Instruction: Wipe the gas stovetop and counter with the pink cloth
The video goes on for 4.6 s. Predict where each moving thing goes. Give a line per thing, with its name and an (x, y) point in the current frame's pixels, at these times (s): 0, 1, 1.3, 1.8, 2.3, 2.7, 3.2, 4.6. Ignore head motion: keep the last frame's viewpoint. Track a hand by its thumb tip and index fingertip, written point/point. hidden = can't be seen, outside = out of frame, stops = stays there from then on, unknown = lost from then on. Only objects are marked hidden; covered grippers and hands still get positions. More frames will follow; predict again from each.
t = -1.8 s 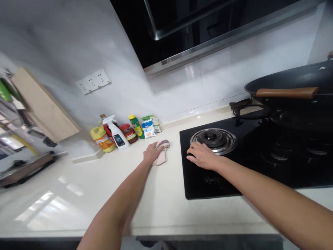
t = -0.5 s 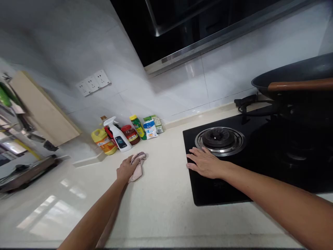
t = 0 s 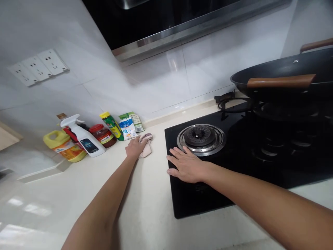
pink cloth: (145, 144) (150, 201) (115, 244) (108, 206) (138, 156) (157, 142) (160, 157) (134, 166)
left hand: (147, 139)/(141, 136) (152, 191)/(151, 176) (119, 230)/(124, 206) (109, 193)/(109, 182) (139, 149)/(134, 145) (157, 136)/(152, 133) (161, 150)/(157, 144) (133, 159)/(131, 153)
right hand: (166, 171)/(167, 157) (169, 160)/(170, 153) (170, 167)/(171, 160) (168, 172)/(169, 160) (167, 171)/(168, 158) (167, 170)/(167, 158) (168, 161)/(168, 156) (169, 169)/(169, 162)

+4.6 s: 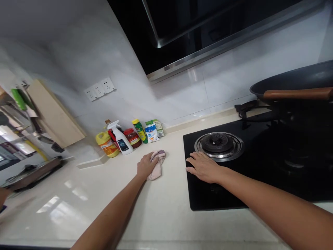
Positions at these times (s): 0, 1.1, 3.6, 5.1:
pink cloth: (157, 164) (182, 172) hidden (195, 172)
left hand: (157, 157)/(154, 153) (183, 165)/(178, 157) (181, 167)/(181, 163) (182, 168)/(182, 164)

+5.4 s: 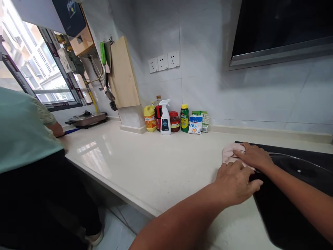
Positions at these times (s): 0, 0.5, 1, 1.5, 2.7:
pink cloth: (234, 156) (244, 175) (288, 248) (254, 189) (306, 247)
left hand: (264, 185)/(254, 174) (255, 178)/(249, 173) (250, 172)/(245, 178) (256, 179)/(248, 170) (259, 180)/(250, 174)
right hand: (234, 150)/(241, 146) (240, 163)/(243, 156) (286, 232)/(277, 209) (242, 168)/(239, 160) (291, 217)/(279, 196)

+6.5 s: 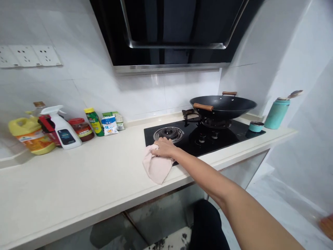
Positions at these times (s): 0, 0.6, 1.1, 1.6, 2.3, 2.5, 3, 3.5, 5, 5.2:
pink cloth: (157, 164) (171, 169) (152, 172) (164, 178) (132, 198) (133, 196) (189, 173) (161, 185) (160, 171) (131, 197)
right hand: (152, 152)/(155, 147) (165, 156)/(166, 151) (146, 159)/(149, 152) (161, 165)/(161, 157) (126, 186)/(130, 175) (125, 191)/(128, 179) (187, 162)/(186, 154) (159, 177)/(161, 168) (139, 178)/(144, 171) (112, 197)/(112, 192)

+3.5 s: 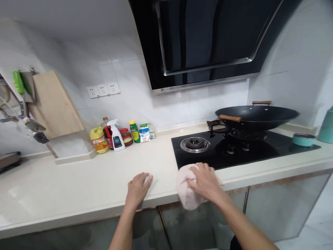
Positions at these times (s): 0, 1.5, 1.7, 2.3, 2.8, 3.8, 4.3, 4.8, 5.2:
pink cloth: (192, 187) (190, 174) (167, 192) (203, 175) (205, 173) (175, 178) (175, 181) (162, 177) (153, 175)
left hand: (149, 179)/(149, 176) (150, 179)/(149, 175) (148, 178)/(149, 175) (149, 179)/(150, 176) (150, 179)/(150, 176) (174, 174)/(168, 165) (182, 181)/(179, 174) unknown
right hand: (189, 179)/(191, 172) (172, 177)/(176, 173) (154, 187)/(153, 184) (203, 173)/(201, 157) (205, 170)/(202, 156) (196, 162)/(195, 158) (201, 167)/(199, 161) stops

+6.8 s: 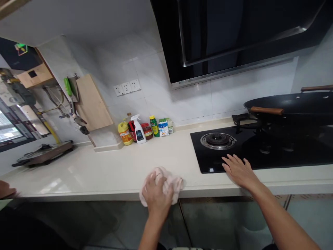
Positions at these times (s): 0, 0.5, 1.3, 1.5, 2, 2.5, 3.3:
pink cloth: (162, 187) (176, 191) (165, 187) (194, 190) (177, 188) (160, 166) (188, 183)
left hand: (169, 185)/(166, 180) (181, 199)/(180, 187) (171, 184)/(168, 178) (201, 193)/(196, 181) (178, 186)/(177, 178) (163, 164)/(160, 159) (191, 187)/(189, 174)

